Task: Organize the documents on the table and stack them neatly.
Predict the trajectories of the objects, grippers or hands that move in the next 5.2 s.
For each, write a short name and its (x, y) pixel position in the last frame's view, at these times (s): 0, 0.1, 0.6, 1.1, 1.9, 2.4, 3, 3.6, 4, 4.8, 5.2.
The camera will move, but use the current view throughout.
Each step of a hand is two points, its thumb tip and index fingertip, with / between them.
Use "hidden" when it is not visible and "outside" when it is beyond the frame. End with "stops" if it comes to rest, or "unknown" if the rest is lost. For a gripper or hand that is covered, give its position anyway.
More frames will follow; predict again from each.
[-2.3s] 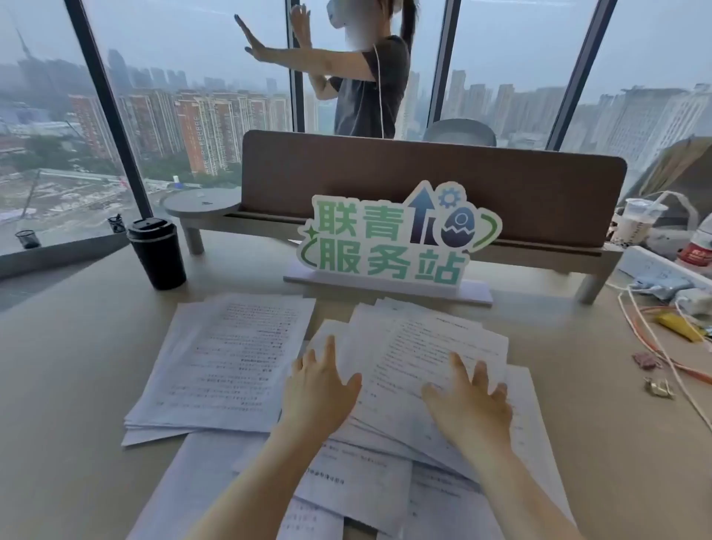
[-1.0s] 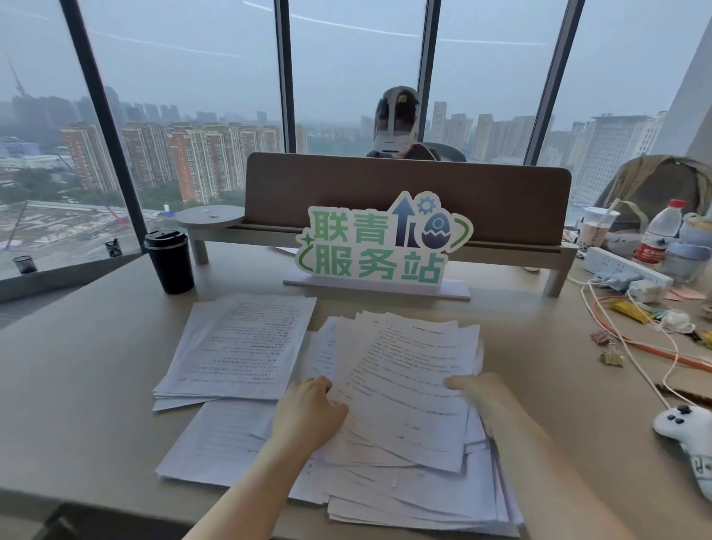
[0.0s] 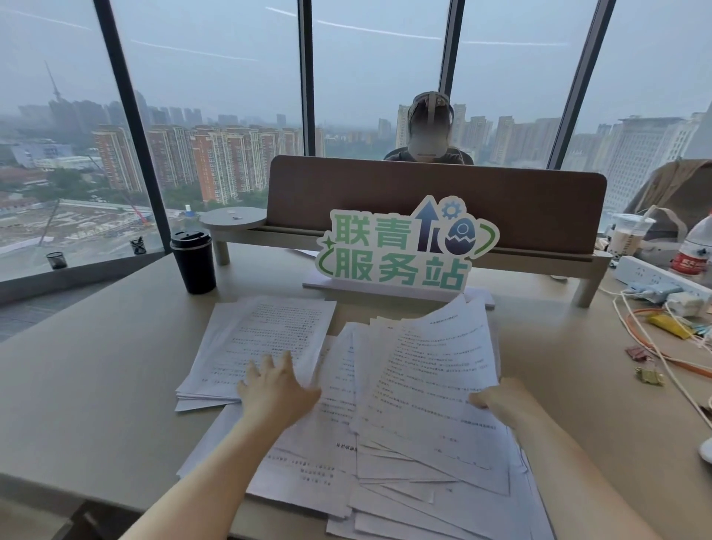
stack of white printed documents: (406, 401) (407, 401) (415, 402) (403, 384) (410, 405) (398, 407) (388, 411) (387, 387) (393, 393) (383, 379) (398, 406)
left hand: (316, 389)/(284, 351) (306, 392)/(279, 356) (274, 355)/(280, 357) (421, 418)/(422, 417) (293, 383)/(298, 350) (309, 414)/(313, 412) (299, 411)/(269, 365) (292, 398)/(247, 355) (272, 398)/(244, 382) (291, 355)/(284, 340) (341, 385)/(326, 370)
right hand: (468, 405)/(482, 395) (469, 404)/(478, 396) (470, 401)/(476, 396) (468, 358)/(471, 371) (470, 405)/(472, 403) (470, 407)/(468, 401) (459, 401)/(452, 398) (471, 381)/(463, 371) (476, 386)/(469, 378) (473, 398)/(473, 401) (450, 372)/(441, 380)

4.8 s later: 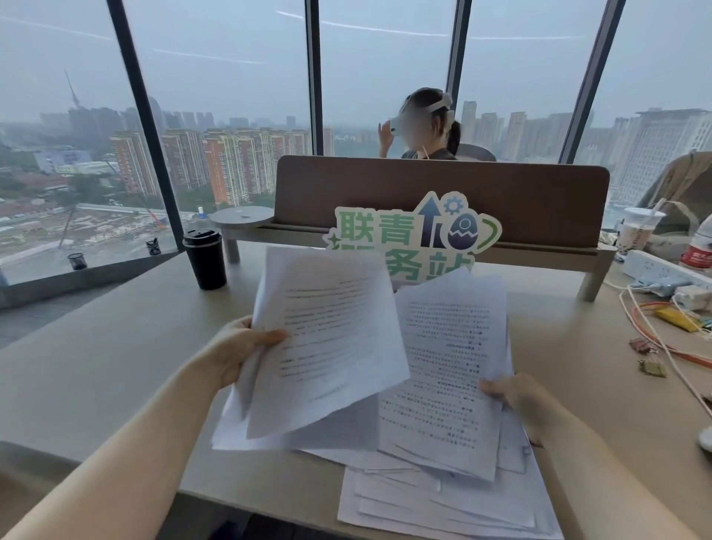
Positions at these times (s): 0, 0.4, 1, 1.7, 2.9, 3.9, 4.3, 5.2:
stack of white printed documents: (384, 367) (399, 394) (404, 357) (410, 318) (379, 295) (389, 361) (392, 335) (384, 337)
left hand: (295, 343)/(289, 330) (344, 373)/(330, 359) (331, 329)/(327, 334) (353, 289)/(328, 281) (351, 259)/(340, 272) (318, 336)/(312, 329) (329, 328)/(327, 322) (313, 297)/(288, 251)
right hand: (472, 386)/(472, 391) (448, 361)/(441, 369) (450, 356)/(442, 343) (457, 294)/(463, 275) (456, 259)/(484, 193) (459, 341)/(467, 319) (461, 337)/(457, 333) (465, 311)/(485, 273)

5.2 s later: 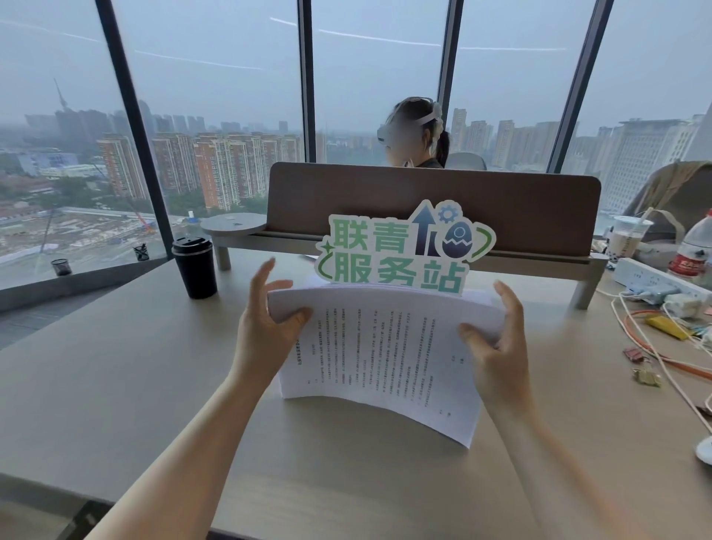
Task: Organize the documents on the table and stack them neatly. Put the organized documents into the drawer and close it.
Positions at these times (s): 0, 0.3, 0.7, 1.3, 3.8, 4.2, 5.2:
stack of white printed documents: (380, 351) (377, 341) (370, 351) (302, 346) outside outside outside
beige wooden drawer: (39, 522) (39, 522) (39, 522) (39, 522) (39, 522) (39, 522) outside
left hand: (307, 309)/(281, 262) (304, 312)/(301, 306) (305, 350)/(303, 342) (223, 379)/(229, 371) outside outside outside
right hand: (463, 324)/(483, 285) (461, 321)/(453, 312) (438, 369)/(431, 359) (379, 374)/(377, 367) outside outside outside

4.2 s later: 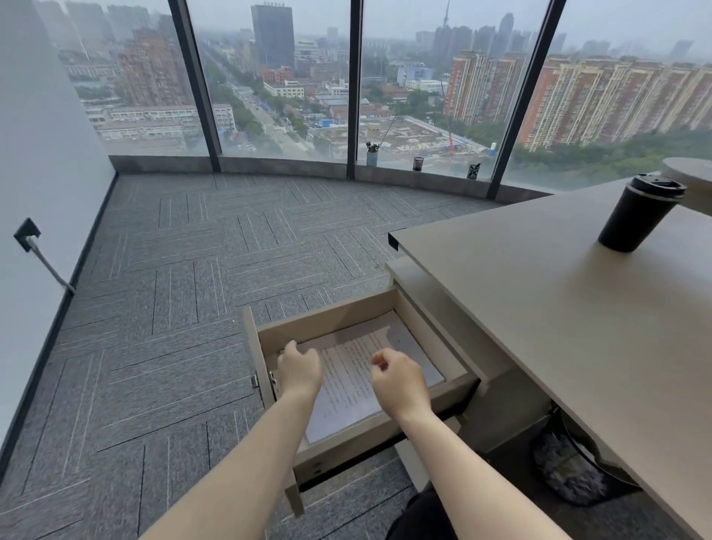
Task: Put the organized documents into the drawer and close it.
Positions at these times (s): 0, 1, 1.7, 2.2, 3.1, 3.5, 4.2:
beige wooden drawer: (356, 379) (352, 383) (365, 379) (386, 365) (416, 346) (422, 342) (433, 335)
left hand: (305, 353)/(291, 341) (275, 422)/(281, 420) (306, 410)/(308, 403) (357, 387)/(352, 381) (406, 350)/(419, 357) (422, 342)/(437, 350) (434, 333)/(452, 345)
right hand: (379, 364)/(371, 358) (272, 493)/(293, 471) (314, 469)/(329, 464) (371, 437)/(388, 436) (451, 393)/(492, 406) (465, 383)/(493, 387) (475, 382)/(490, 385)

